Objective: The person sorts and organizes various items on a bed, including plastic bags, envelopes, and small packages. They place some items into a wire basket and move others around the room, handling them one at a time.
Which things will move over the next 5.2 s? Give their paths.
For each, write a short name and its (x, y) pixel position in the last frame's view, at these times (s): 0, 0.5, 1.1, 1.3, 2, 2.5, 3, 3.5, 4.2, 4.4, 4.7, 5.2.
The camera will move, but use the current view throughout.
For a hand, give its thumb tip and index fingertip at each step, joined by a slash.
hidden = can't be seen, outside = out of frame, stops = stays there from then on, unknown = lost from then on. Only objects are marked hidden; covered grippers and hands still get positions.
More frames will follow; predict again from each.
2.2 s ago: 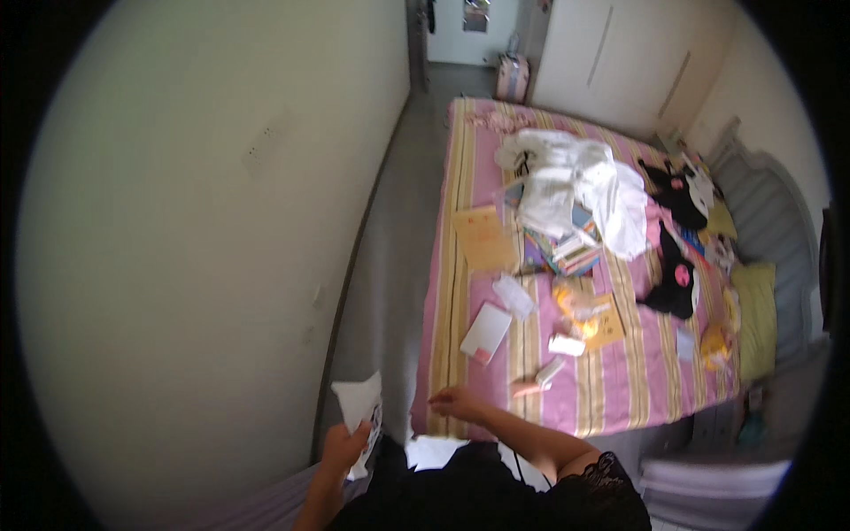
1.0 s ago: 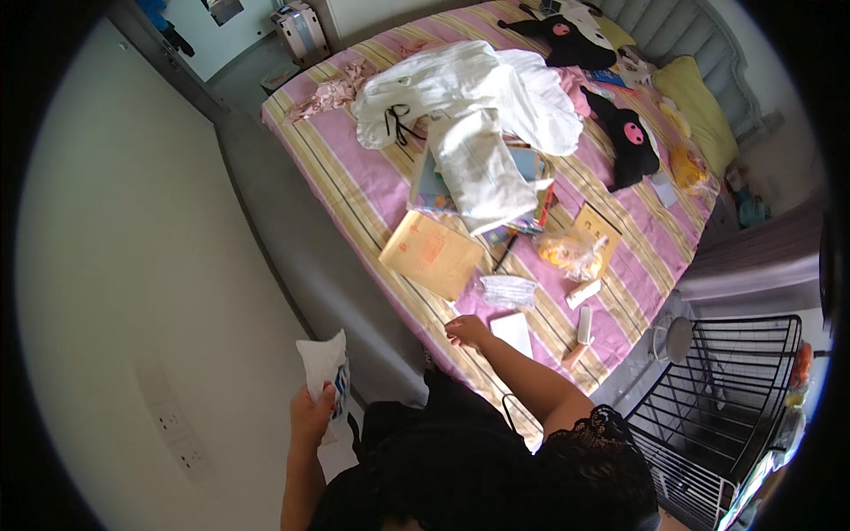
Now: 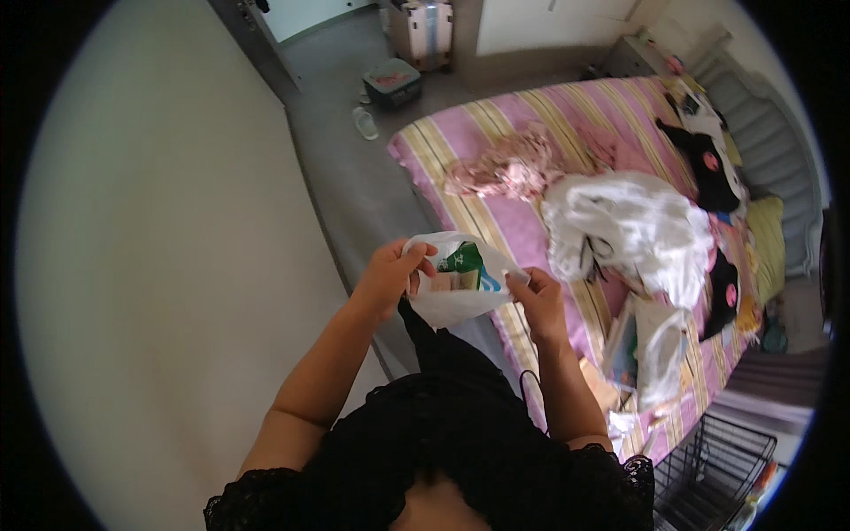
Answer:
white plastic bag with blue print: (460, 281) (327, 102) (333, 36) (322, 22) (274, 19) (275, 12) (258, 10) (224, 23) (169, 51) (156, 63) (142, 86) (110, 111)
green packet and pink box: (456, 269) (322, 106) (292, 51) (287, 41) (275, 19) (269, 14) (253, 12) (219, 26) (167, 53) (154, 64) hidden hidden
gray door with black handle: (262, 40) (262, 40) (262, 40) (262, 40) outside outside outside outside outside hidden hidden hidden
left hand: (420, 242)/(432, 252) (305, 89)/(317, 98) (328, 26)/(327, 38) (309, 12)/(313, 20) (268, 18)/(272, 22) (259, 15)/(266, 17) (243, 14)/(249, 16) (211, 29)/(218, 29) (156, 59)/(162, 59) (146, 70)/(152, 68) (138, 79)/(142, 81) (116, 92)/(115, 99)
right hand: (508, 277)/(505, 277) (360, 103)/(363, 96) (318, 51)/(324, 49) (305, 34)/(307, 34) (237, 1)/(231, 1) outside outside outside (185, 34)/(180, 37) (163, 52)/(162, 57) (148, 86)/(149, 91) (113, 112)/(114, 117)

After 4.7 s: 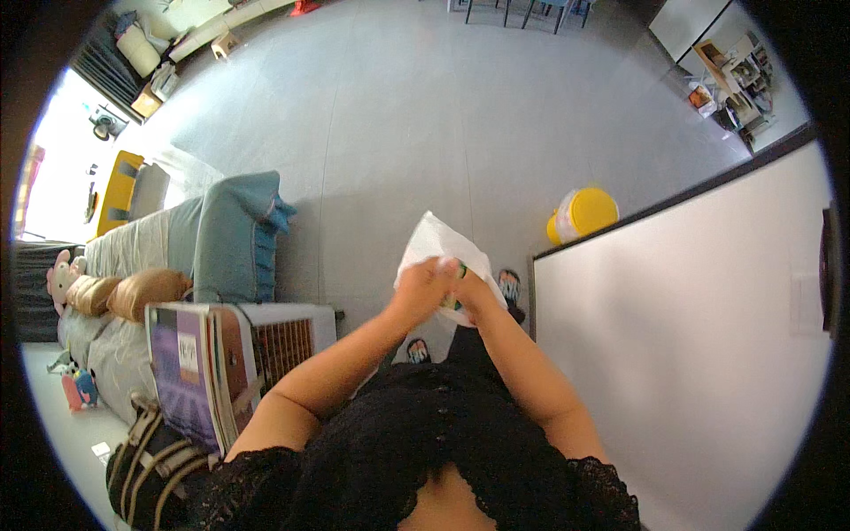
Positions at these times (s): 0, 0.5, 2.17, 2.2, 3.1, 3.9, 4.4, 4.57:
white plastic bag with blue print: (445, 263) (491, 68) outside outside outside outside outside outside
left hand: (453, 268)/(449, 276) (543, 94)/(527, 89) outside outside outside outside outside outside
right hand: (444, 279)/(442, 270) (483, 83)/(474, 87) outside outside outside outside outside outside

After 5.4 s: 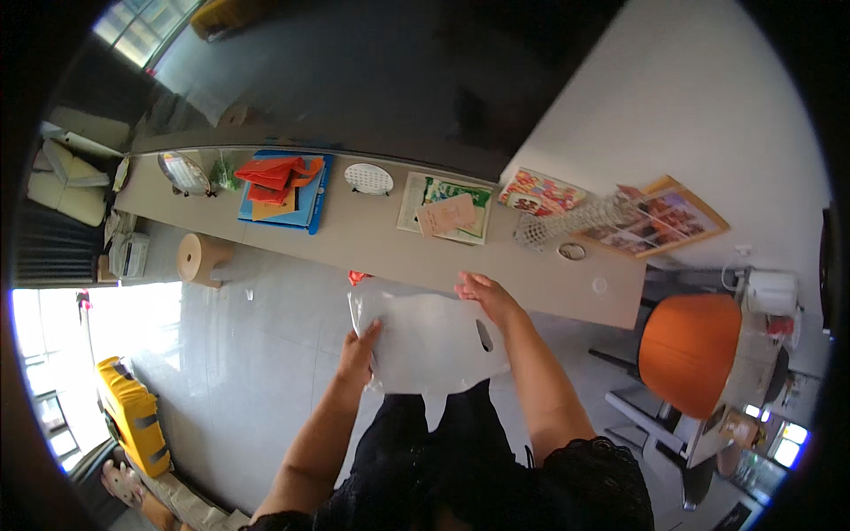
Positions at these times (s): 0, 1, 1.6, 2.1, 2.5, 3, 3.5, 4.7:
white plastic bag with blue print: (428, 341) (593, 524) (589, 503) (556, 506) (570, 500) outside outside outside
left hand: (380, 321)/(386, 320) (604, 509)/(610, 496) (595, 499)/(598, 496) (572, 504)/(568, 508) (588, 502)/(587, 501) outside outside outside
right hand: (469, 276)/(465, 274) outside (547, 509)/(570, 509) (544, 522)/(542, 516) (564, 521)/(564, 518) outside outside outside

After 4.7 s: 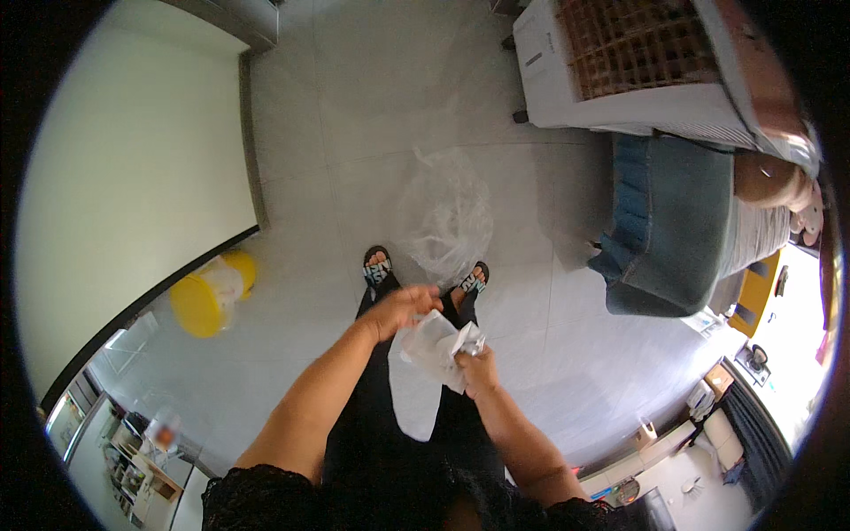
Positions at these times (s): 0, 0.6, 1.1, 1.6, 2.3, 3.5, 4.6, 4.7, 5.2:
white plastic bag with blue print: (442, 349) (466, 342) (396, 288) hidden hidden hidden hidden hidden hidden
clear plastic bag: (446, 223) (455, 214) (260, 191) outside hidden hidden hidden hidden hidden
left hand: (428, 303)/(434, 293) (417, 221)/(416, 220) (314, 316)/(315, 234) unknown
right hand: (451, 355)/(452, 337) (476, 348)/(478, 333) (426, 293)/(421, 260) (321, 27)/(331, 16) unknown

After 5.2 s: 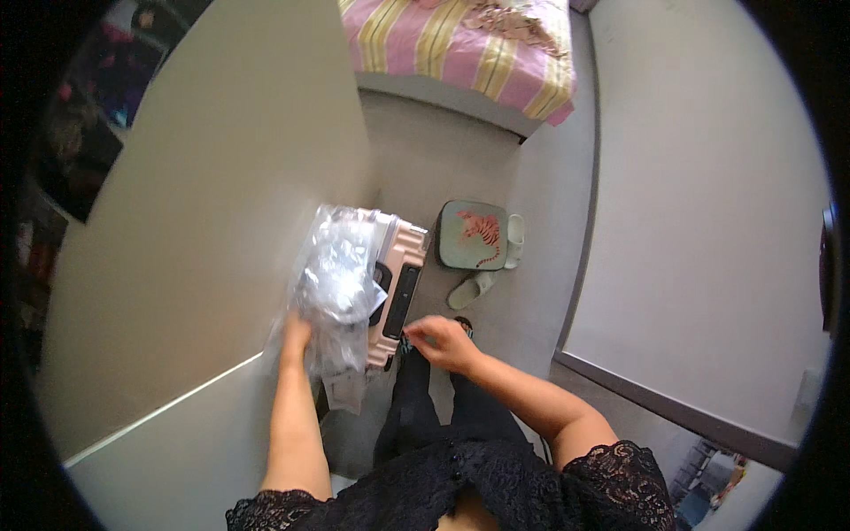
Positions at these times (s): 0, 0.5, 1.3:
clear plastic bag: (332, 292) (307, 294) hidden
left hand: (307, 320)/(300, 309) (325, 268)/(313, 248) (627, 468)/(633, 460)
right hand: (414, 338)/(409, 331) (490, 398)/(489, 384) (580, 461)/(587, 451)

